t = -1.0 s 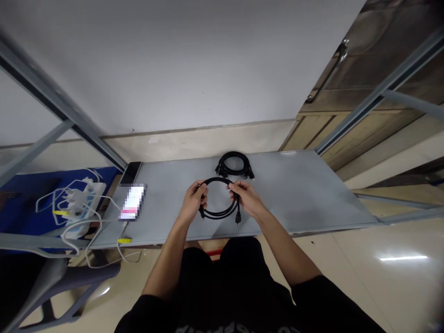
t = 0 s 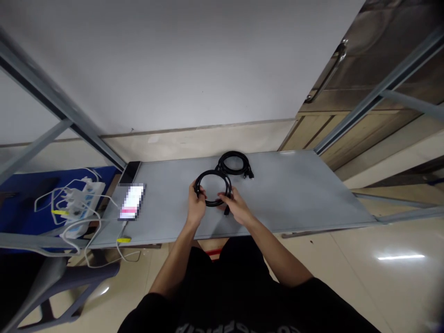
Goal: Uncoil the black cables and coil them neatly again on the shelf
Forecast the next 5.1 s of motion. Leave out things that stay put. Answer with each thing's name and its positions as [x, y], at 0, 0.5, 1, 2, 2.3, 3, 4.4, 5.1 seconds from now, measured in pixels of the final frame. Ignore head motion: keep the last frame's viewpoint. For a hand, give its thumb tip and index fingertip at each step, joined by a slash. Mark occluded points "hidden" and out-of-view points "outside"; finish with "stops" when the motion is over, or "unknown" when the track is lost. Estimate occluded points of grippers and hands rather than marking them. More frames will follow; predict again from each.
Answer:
black cable: [213, 188] [218, 192] [223, 202] [215, 198] [203, 186] [196, 168] stops
black cable: [234, 162] [234, 162] [234, 162] [234, 162] [232, 161] [231, 154] [211, 185] [212, 184]
left hand: [204, 195]/[201, 182] [210, 203]/[209, 191] [210, 199]/[213, 211] [208, 185]/[211, 186] [193, 176]/[195, 177] [206, 160]/[206, 155] [207, 188]/[204, 186] [205, 188]/[203, 182]
right hand: [219, 195]/[224, 186] [227, 184]/[227, 181] [229, 182]/[233, 192] [214, 176]/[221, 188] [236, 158]/[239, 159] [237, 150]/[239, 151] [230, 186]/[224, 176] [233, 185]/[230, 179]

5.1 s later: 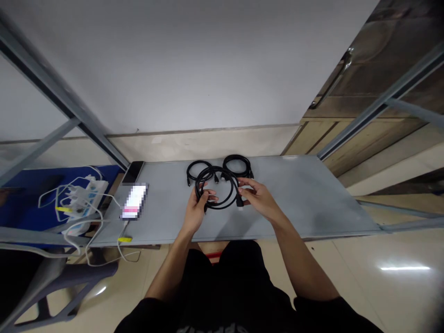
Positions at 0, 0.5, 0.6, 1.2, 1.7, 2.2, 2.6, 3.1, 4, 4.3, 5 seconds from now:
black cable: [216, 187] [217, 189] [217, 189] [221, 189] [222, 187] [220, 189] [220, 190] [221, 194] [221, 202] [215, 204] [217, 211]
left hand: [209, 190]/[206, 184] [205, 189]/[203, 187] [203, 189]/[200, 190] [208, 192]/[208, 188] [201, 198]/[198, 197] [183, 199]/[178, 199] [171, 206]/[167, 202] [188, 188]/[187, 182] [195, 186]/[191, 201] [173, 182]/[169, 196] [209, 194]/[208, 196]
right hand: [236, 188]/[234, 182] [243, 180]/[241, 182] [245, 180]/[243, 181] [250, 184]/[257, 177] [258, 181]/[262, 181] [269, 179]/[270, 184] [271, 180]/[272, 186] [263, 182]/[260, 183] [244, 188]/[248, 192] [254, 181]/[254, 182] [231, 188]/[241, 193]

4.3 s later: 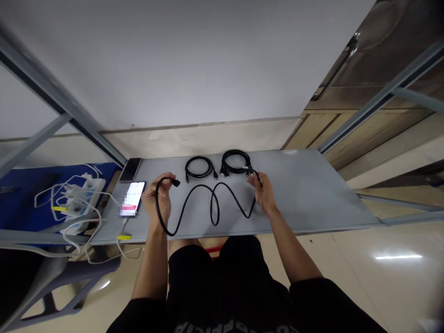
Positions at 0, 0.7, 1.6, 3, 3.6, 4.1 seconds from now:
black cable: [214, 201] [215, 208] [209, 217] [217, 204] [219, 207] [216, 199]
left hand: [170, 179]/[166, 194] [207, 190]/[207, 192] [207, 200]/[210, 192] [212, 186]/[214, 190] [212, 193]/[211, 195] unknown
right hand: [253, 176]/[254, 177] [230, 184]/[240, 189] [226, 205]/[231, 214] [222, 188]/[218, 182] [219, 185]/[220, 189] [225, 184]/[229, 190]

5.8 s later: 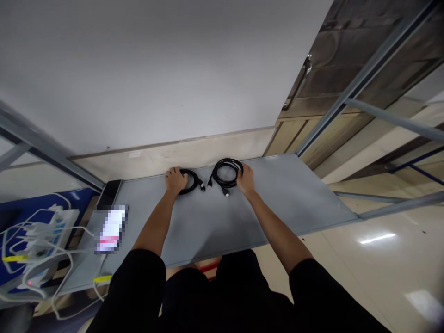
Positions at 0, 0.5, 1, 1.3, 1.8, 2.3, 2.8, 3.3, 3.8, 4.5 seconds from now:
black cable: [228, 173] [221, 179] [207, 196] [211, 203] [205, 205] [200, 199] [201, 210] [211, 220] [202, 228] [203, 224]
left hand: [184, 175]/[179, 170] [204, 180]/[200, 179] [203, 197]/[203, 199] [206, 207]/[205, 208] [185, 200]/[184, 194] [149, 207]/[145, 195] [162, 202]/[173, 199] [207, 210]/[208, 207] [209, 225]/[207, 211] [189, 214]/[194, 207]
right hand: [239, 169]/[237, 163] [234, 173]/[231, 164] [213, 196]/[215, 197] [217, 192]/[218, 198] [232, 188]/[226, 199] [244, 185]/[243, 192] [245, 191]/[241, 191] [201, 227]/[203, 223] [208, 221]/[211, 217] [204, 209]/[198, 202]

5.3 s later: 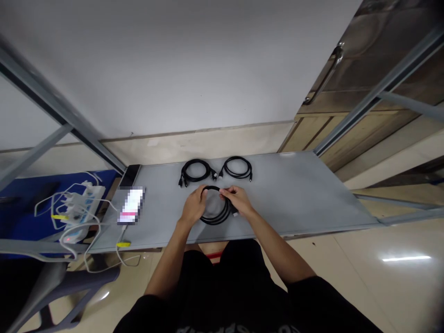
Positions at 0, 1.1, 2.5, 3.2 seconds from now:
left hand: [205, 191]/[209, 187] [206, 194]/[213, 183] [204, 182]/[208, 196] [205, 186]/[199, 200]
right hand: [219, 189]/[228, 194] [217, 188]/[214, 186] unknown

